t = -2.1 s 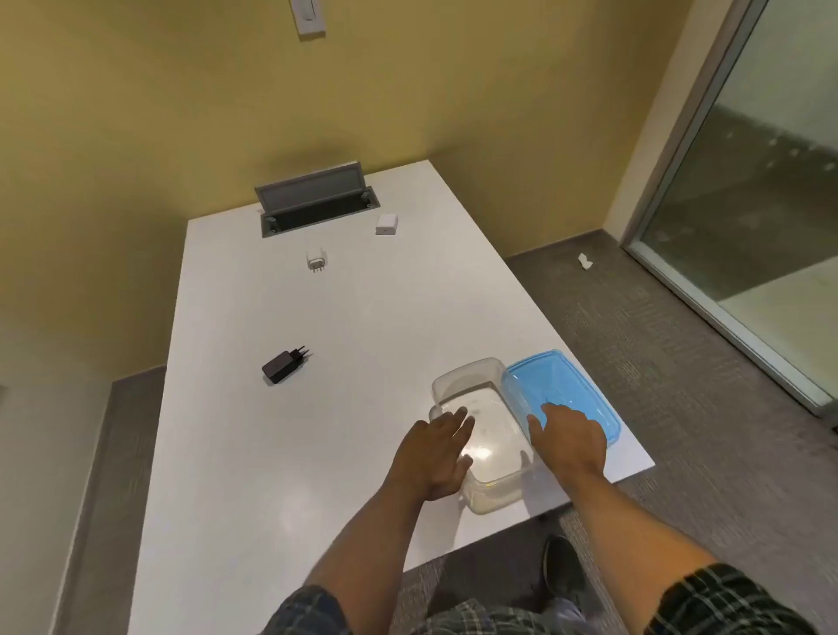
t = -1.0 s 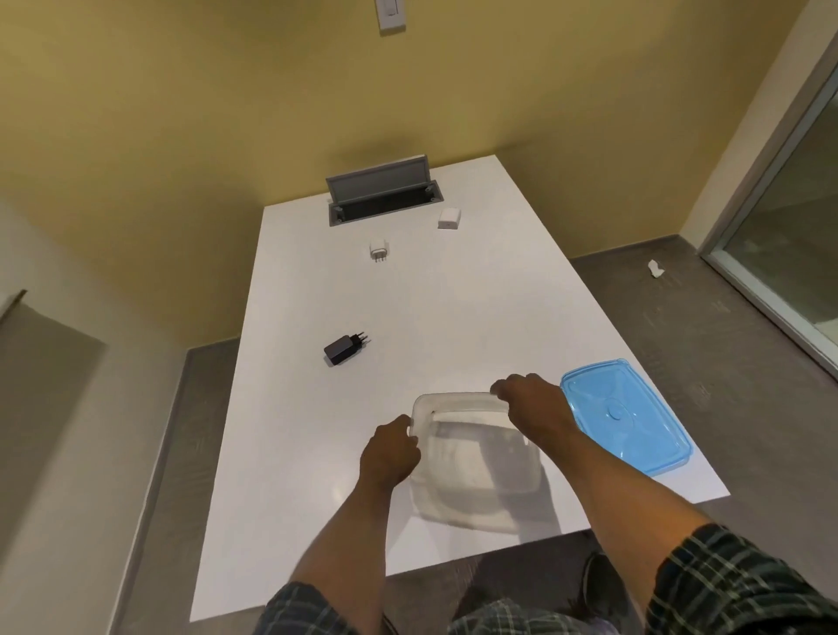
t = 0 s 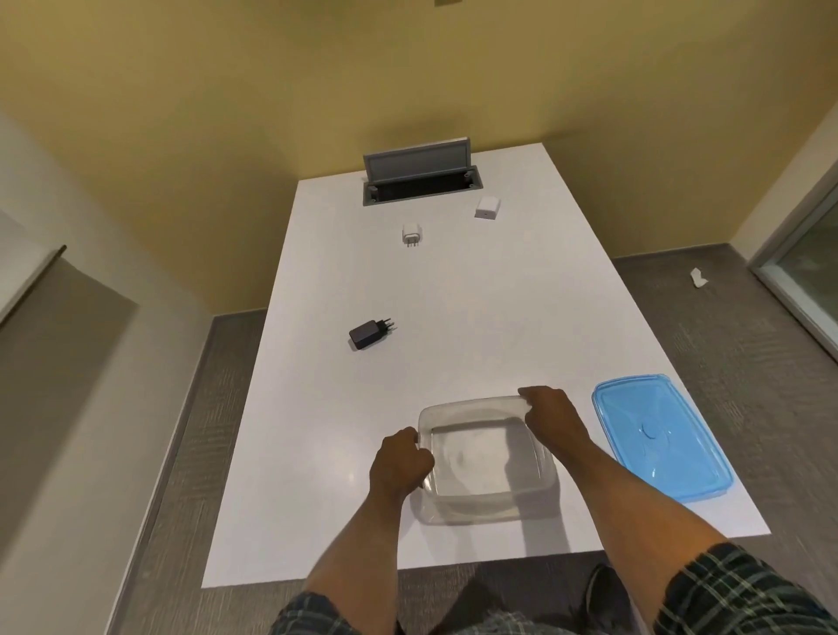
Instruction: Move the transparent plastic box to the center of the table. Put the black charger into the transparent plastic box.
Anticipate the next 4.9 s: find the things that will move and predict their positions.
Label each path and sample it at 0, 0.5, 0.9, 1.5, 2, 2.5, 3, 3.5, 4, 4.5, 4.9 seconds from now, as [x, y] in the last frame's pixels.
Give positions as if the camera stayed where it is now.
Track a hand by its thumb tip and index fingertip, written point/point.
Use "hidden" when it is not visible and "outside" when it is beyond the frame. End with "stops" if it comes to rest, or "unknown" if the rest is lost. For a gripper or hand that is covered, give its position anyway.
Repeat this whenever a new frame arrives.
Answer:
black charger: [369, 334] [369, 334] [369, 334] [369, 334] [364, 334] [364, 338] [390, 323] [432, 379] [488, 457] [496, 467] [500, 471]
left hand: [419, 457]/[422, 454] [418, 433]/[411, 459] [405, 391]/[399, 390] [410, 386]/[378, 362] [410, 383]/[378, 360] [420, 399]/[378, 362] [420, 397]/[379, 359] [402, 425]/[383, 391] [406, 463]/[387, 426] [416, 471]/[388, 429] [420, 469]/[389, 430]
right hand: [543, 412]/[524, 390] [538, 409]/[519, 392] [511, 368]/[507, 357] [427, 333]/[424, 318] [380, 331]/[364, 312] [379, 338]/[371, 322] [392, 325]/[395, 318] [437, 375]/[438, 367] [505, 463]/[487, 445] [516, 456]/[501, 453] [505, 463]/[501, 463]

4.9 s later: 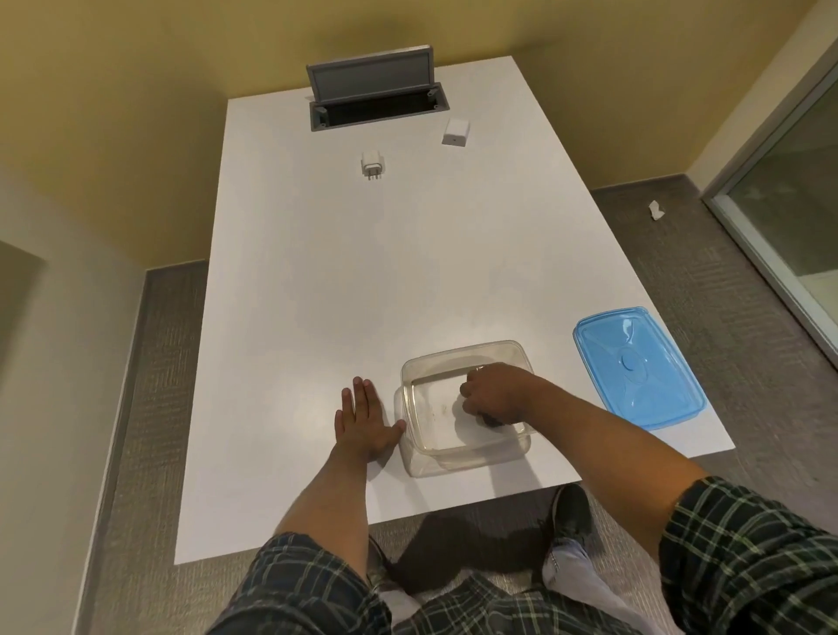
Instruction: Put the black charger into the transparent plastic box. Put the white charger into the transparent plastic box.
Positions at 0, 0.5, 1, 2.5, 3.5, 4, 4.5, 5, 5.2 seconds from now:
black charger: [484, 416] [482, 404] [496, 420] [508, 424] [507, 404] stops
white charger: [372, 164] [372, 164] [372, 164] [372, 164] [372, 164] [372, 164] [372, 164] [370, 179] [384, 186]
left hand: [402, 422]/[366, 384] [402, 420]/[366, 386] [403, 419]/[365, 387] [395, 414]/[363, 381] [370, 306]/[350, 279] [360, 261]/[349, 239] [359, 238]/[346, 220] stops
right hand: [492, 409]/[487, 409] [483, 426]/[478, 388] [511, 430]/[487, 396] [491, 408]/[493, 394] [421, 273]/[406, 243] [393, 239]/[386, 190] [379, 205]/[361, 150] [371, 213]/[374, 181] [375, 202]/[379, 184]

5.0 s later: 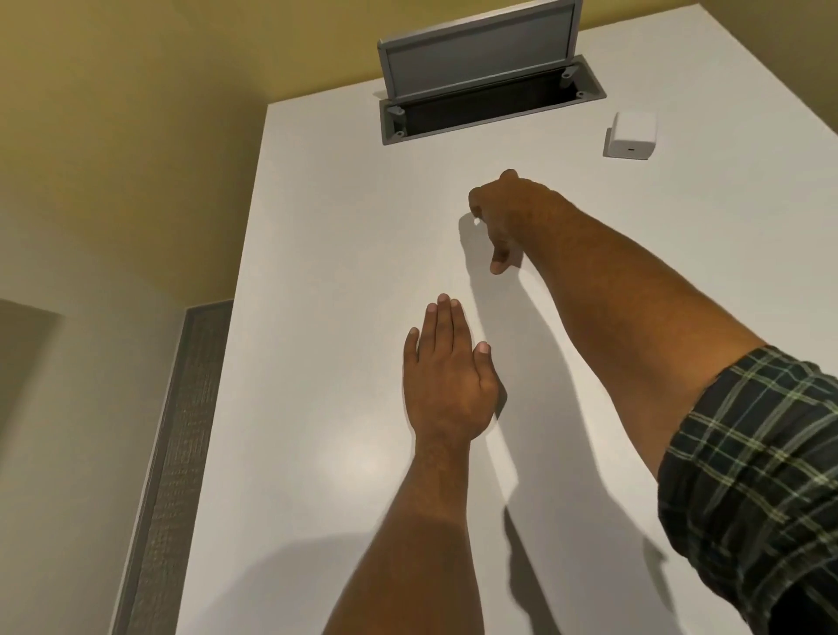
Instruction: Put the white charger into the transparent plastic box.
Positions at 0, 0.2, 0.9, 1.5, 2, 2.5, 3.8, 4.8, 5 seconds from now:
white charger: [479, 220] [504, 232] [607, 311] [752, 505] outside outside hidden outside outside
left hand: [476, 344]/[449, 304] [473, 345]/[449, 306] [494, 429]/[468, 375] outside/[475, 610] outside outside outside outside outside
right hand: [488, 287]/[490, 226] [495, 264]/[505, 234] [646, 327]/[658, 286] outside outside outside outside outside outside

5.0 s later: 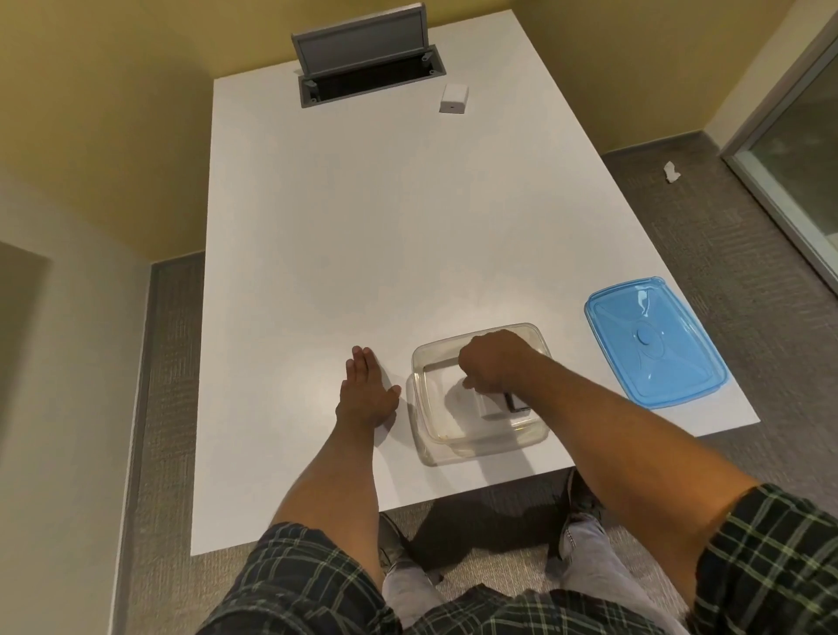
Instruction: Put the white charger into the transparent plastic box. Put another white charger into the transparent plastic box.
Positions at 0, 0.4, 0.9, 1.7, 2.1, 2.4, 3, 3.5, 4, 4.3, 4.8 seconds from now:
white charger: [454, 98] [454, 98] [454, 98] [454, 98] [454, 98] [454, 98] [448, 120] [453, 150] [462, 187] [462, 230] [442, 325]
left hand: [396, 387]/[365, 353] [393, 373]/[372, 339] [404, 304]/[394, 273] [417, 221]/[406, 203] [415, 203]/[401, 184] [414, 200]/[401, 181] [413, 201]/[400, 181] [413, 201]/[401, 186] [402, 245]/[397, 231] [390, 302]/[389, 269] [399, 354]/[380, 326]
right hand: [467, 377]/[477, 370] [443, 303]/[478, 312] [471, 271]/[466, 250] [457, 166]/[467, 148] [446, 132]/[458, 101] [441, 137]/[443, 85] [440, 129]/[444, 121] [459, 145]/[454, 130] [473, 174]/[462, 184] [454, 240]/[448, 222] [431, 346]/[437, 313]

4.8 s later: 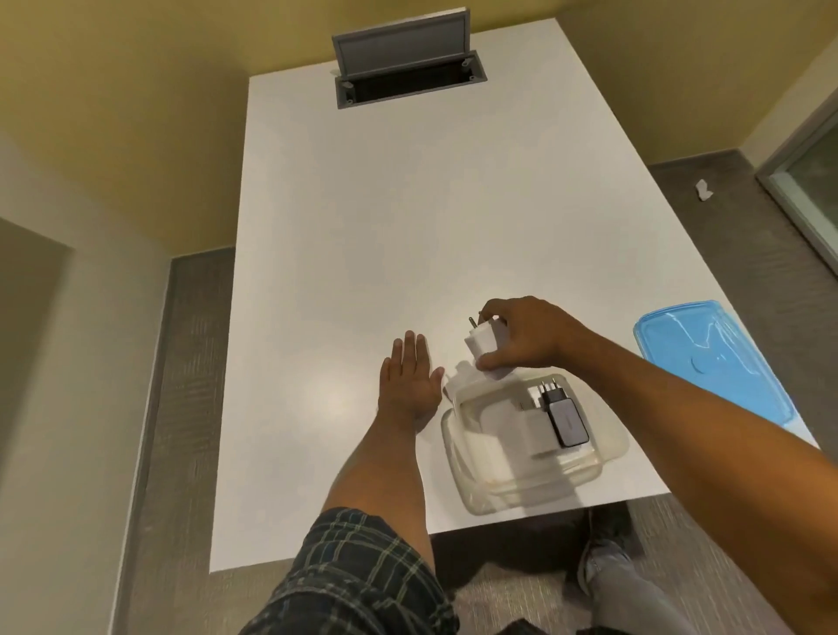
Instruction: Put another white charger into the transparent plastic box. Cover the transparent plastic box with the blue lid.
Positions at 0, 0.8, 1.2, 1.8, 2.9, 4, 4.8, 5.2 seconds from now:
blue plastic lid: [714, 359] [714, 359] [714, 359] [714, 359] [714, 359] [714, 359] [714, 359] [684, 366]
white charger: [487, 342] [498, 399] [502, 390] [478, 399] [492, 413] [504, 422] stops
left hand: [436, 369]/[416, 337] [434, 373]/[417, 342] [434, 373]/[416, 343] [434, 373]/[416, 343] [434, 374]/[416, 344] [460, 334]/[456, 354] [650, 384]/[650, 375] [665, 399]/[673, 367]
right hand: [481, 365]/[485, 329] [500, 426]/[498, 396] [505, 412]/[495, 369] [469, 412]/[492, 408] [473, 430]/[493, 369] [524, 363]/[535, 370] [669, 396]/[685, 400] [676, 400]/[680, 405]

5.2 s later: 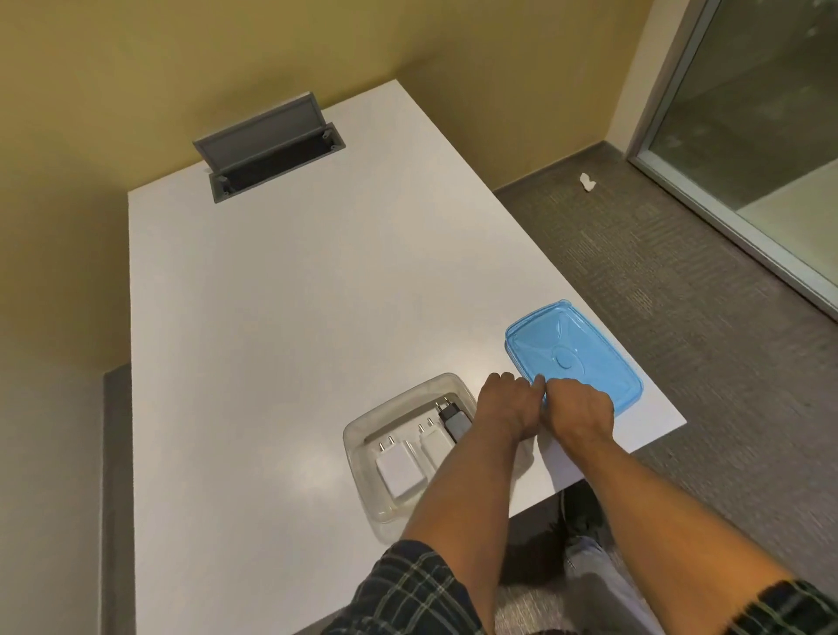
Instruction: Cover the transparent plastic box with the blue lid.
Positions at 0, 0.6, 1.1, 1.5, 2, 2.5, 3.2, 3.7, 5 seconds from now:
blue plastic lid: [572, 359] [479, 303] [408, 332] [411, 412] [416, 431] [419, 430] [420, 436] [419, 431] [425, 440]
left hand: [530, 405]/[535, 372] [467, 335]/[464, 274] [338, 323]/[333, 306] [334, 422]/[333, 432] [338, 446]/[334, 459] [382, 451]/[345, 442] [401, 487]/[354, 474] [392, 469]/[355, 475] [383, 472]/[351, 479]
right hand: [546, 401]/[551, 405] [508, 316]/[519, 317] [435, 290]/[444, 288] [415, 363]/[432, 348] [418, 379]/[434, 361] [442, 375]/[450, 371] [453, 375]/[457, 382] [459, 369]/[463, 378] [446, 378]/[456, 383]

